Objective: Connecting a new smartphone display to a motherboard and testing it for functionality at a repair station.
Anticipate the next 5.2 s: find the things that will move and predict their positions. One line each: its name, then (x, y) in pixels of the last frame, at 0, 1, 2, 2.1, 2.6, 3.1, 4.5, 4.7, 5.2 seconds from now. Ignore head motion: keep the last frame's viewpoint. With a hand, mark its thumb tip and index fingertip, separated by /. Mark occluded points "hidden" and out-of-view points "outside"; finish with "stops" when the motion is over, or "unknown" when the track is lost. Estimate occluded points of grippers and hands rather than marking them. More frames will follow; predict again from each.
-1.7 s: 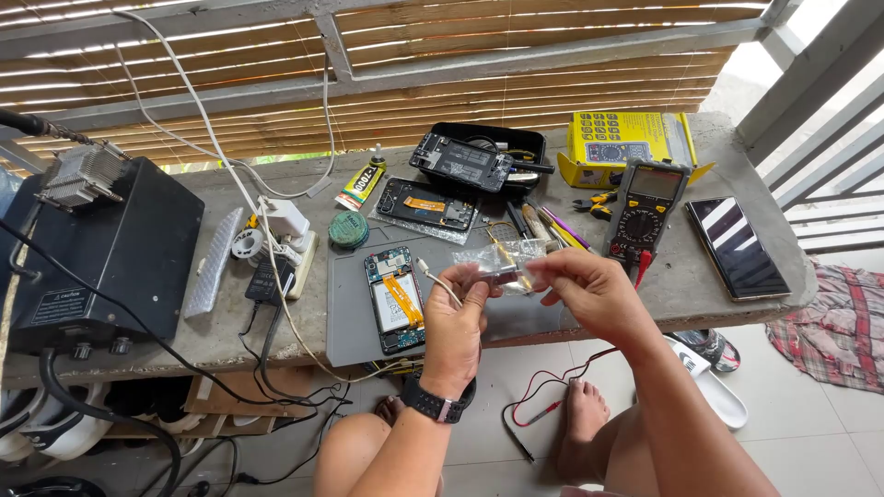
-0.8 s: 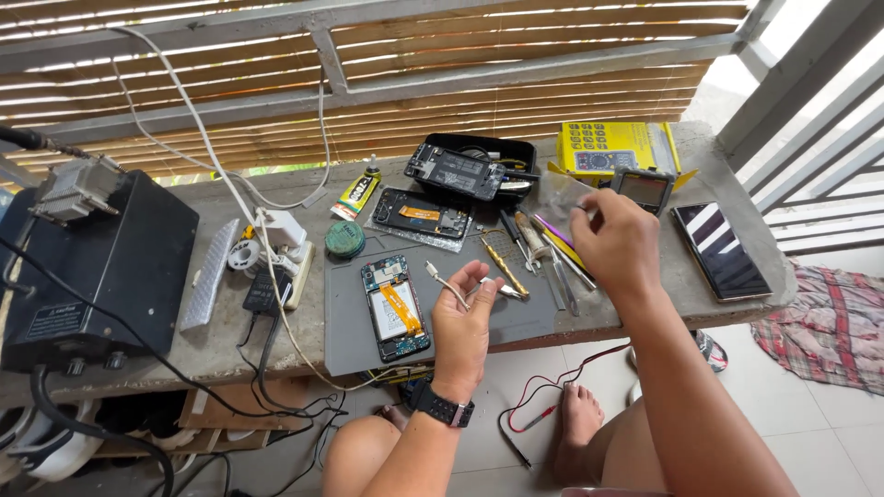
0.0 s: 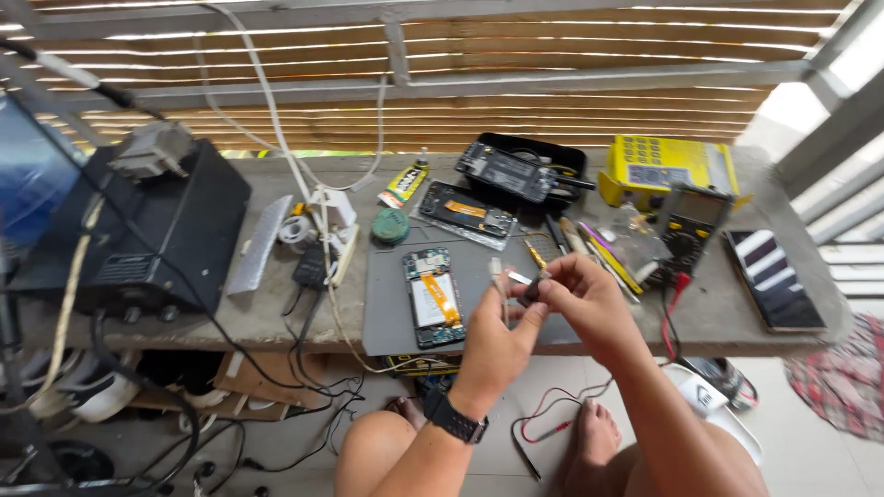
small black USB tester: (532, 290) (503, 291) (504, 291) (505, 292) (506, 294) (501, 311) (476, 280) (484, 281) (487, 283)
left hand: (541, 305)/(512, 269) (512, 301)/(503, 281) (511, 298)/(503, 279) (513, 300)/(505, 280) (512, 302)/(506, 282) (521, 305)/(521, 291) (470, 275)/(476, 265) (475, 276)/(478, 264) (489, 278)/(482, 262)
right hand: (536, 284)/(538, 275) (559, 261)/(551, 254) (555, 272)/(548, 262) (544, 283)/(540, 267) (538, 261)/(530, 257) (516, 286)/(527, 256) (513, 296)/(511, 288) stops

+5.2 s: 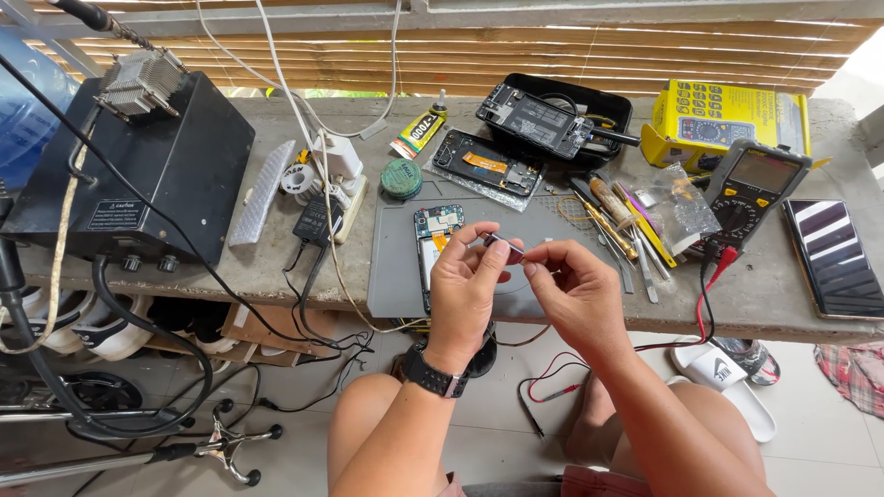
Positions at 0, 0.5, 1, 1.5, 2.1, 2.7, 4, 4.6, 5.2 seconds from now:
opened smartphone with white battery and orange flex cable: (437, 248) (437, 248) (437, 248) (437, 248) (437, 248) (437, 248) (443, 254) (429, 229) (434, 233)
small black USB tester: (504, 250) (513, 254) (516, 258) (516, 260) (506, 261) (490, 263) (489, 251) (561, 232) (538, 244)
left hand: (506, 245)/(500, 225) (503, 252)/(511, 228) (505, 258)/(512, 240) (510, 262)/(515, 234) (495, 259)/(501, 234) (411, 261)/(408, 253) (459, 257)/(441, 247) (398, 216)/(437, 189) (438, 211)/(434, 220)
right hand: (531, 264)/(530, 256) (538, 269)/(544, 243) (541, 273)/(548, 242) (536, 278)/(540, 249) (515, 286)/(517, 260) (500, 286)/(498, 267) (494, 273)/(494, 256) (567, 257)/(570, 228) (558, 260)/(549, 237)

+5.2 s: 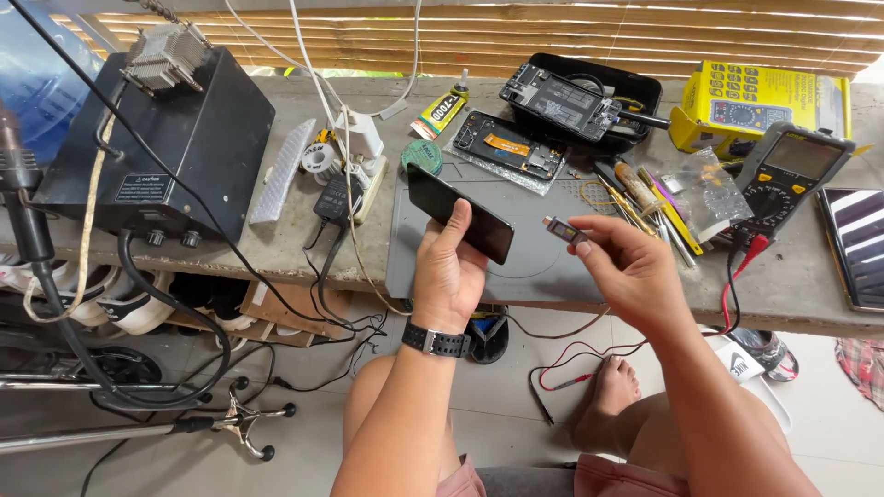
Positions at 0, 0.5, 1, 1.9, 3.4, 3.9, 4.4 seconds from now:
opened smartphone with white battery and orange flex cable: (460, 215) (450, 215) (438, 222) (443, 221) stops
small black USB tester: (562, 231) (547, 236) (525, 244) (518, 253) (509, 260) stops
left hand: (462, 195)/(457, 204) (461, 216)/(438, 220) (437, 219)/(423, 233) (436, 220)/(425, 222) (461, 206)/(447, 205) (463, 199)/(436, 192) (466, 206)/(434, 197)
right hand: (582, 247)/(574, 224) (559, 254)/(561, 231) (540, 261)/(538, 238) (533, 271)/(534, 251) (527, 275)/(521, 259) stops

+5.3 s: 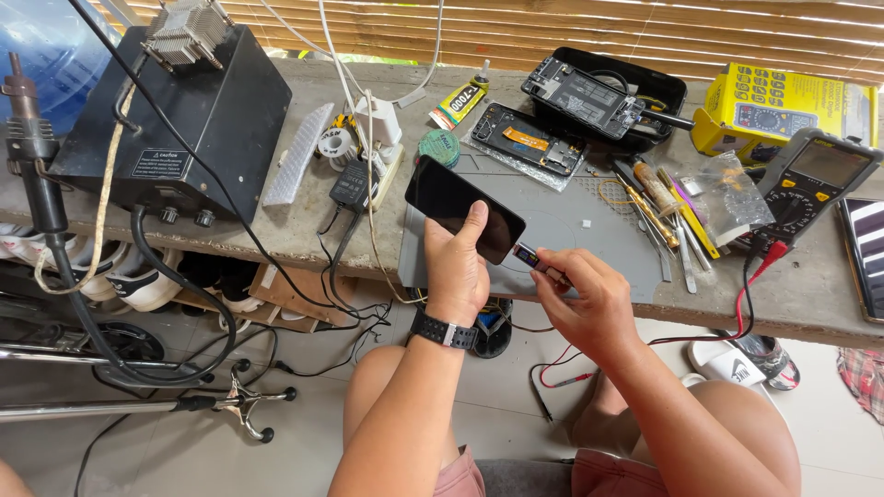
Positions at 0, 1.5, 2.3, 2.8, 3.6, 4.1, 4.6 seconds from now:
opened smartphone with white battery and orange flex cable: (466, 210) (449, 223) (455, 227) (443, 225) (464, 232) (451, 229) (449, 228)
small black USB tester: (526, 255) (511, 279) (514, 283) (509, 279) (519, 275) stops
left hand: (482, 204)/(451, 195) (393, 209)/(446, 160) (405, 212)/(464, 161) (384, 214)/(445, 161) (412, 208)/(479, 194) (394, 214)/(451, 177) (394, 218)/(446, 171)
right hand: (538, 272)/(539, 255) (516, 292)/(517, 273) (519, 292)/(519, 272) (515, 291)/(515, 269) (526, 283)/(524, 262) stops

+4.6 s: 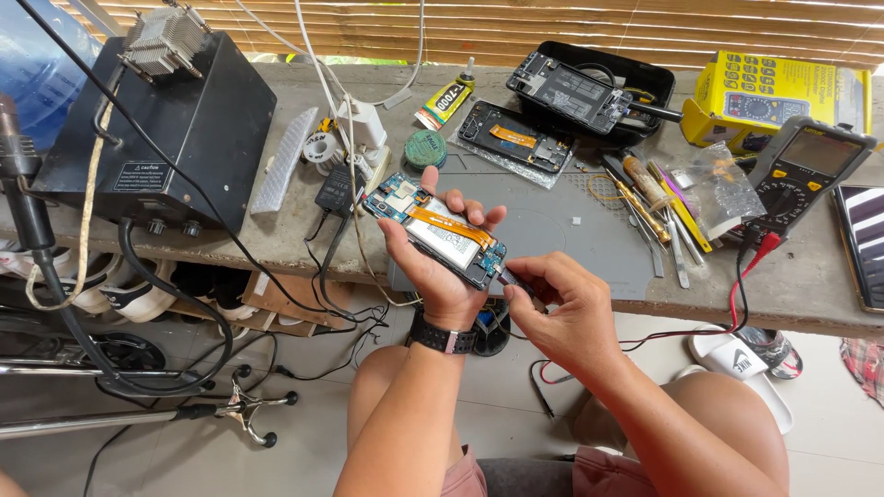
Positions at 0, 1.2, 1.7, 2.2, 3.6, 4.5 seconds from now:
opened smartphone with white battery and orange flex cable: (435, 231) (452, 221) (470, 201) (459, 208) (578, 197) (581, 212)
small black USB tester: (508, 277) (516, 272) (515, 263) (512, 269) (505, 248) (494, 236)
left hand: (377, 223)/(430, 173) (408, 203)/(429, 181) (403, 195)/(434, 175) (432, 191)/(433, 193) (496, 194)/(500, 170) (482, 254)/(488, 235)
right hand: (512, 286)/(510, 265) (515, 280)/(515, 252) (519, 267)/(512, 244) (535, 247)/(513, 231) (582, 230)/(585, 198) (583, 247)/(589, 209)

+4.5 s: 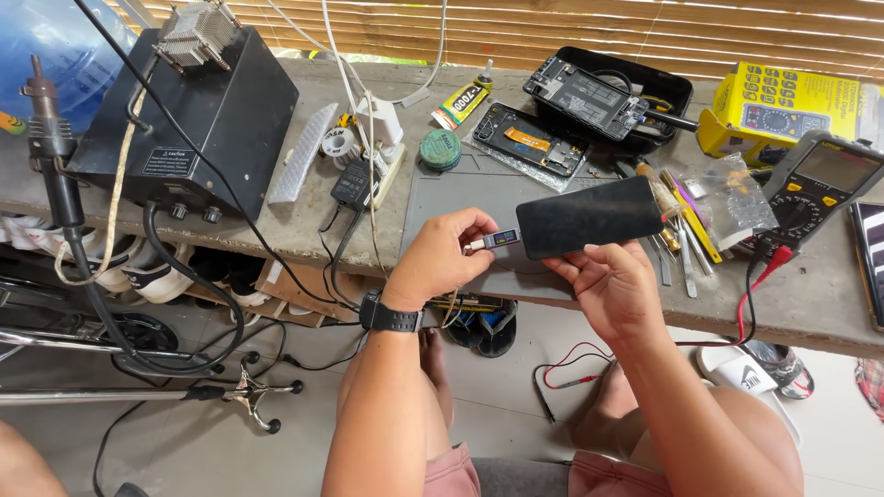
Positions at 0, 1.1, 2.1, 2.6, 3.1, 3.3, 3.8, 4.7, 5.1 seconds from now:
opened smartphone with white battery and orange flex cable: (590, 218) (594, 218) (596, 222) (595, 221) (580, 220) (575, 221) (572, 221) (561, 229) (559, 229)
small black USB tester: (501, 237) (499, 236) (500, 235) (500, 234) (490, 232) (488, 233) (486, 232) (473, 236) (472, 237)
right hand: (590, 253)/(598, 215) (587, 255)/(587, 228) (584, 246)/(595, 231) (584, 247)/(598, 235) (578, 252)/(591, 241) (575, 255)/(580, 240) (571, 257)/(572, 226) (559, 264)/(572, 220) (563, 264)/(573, 222)

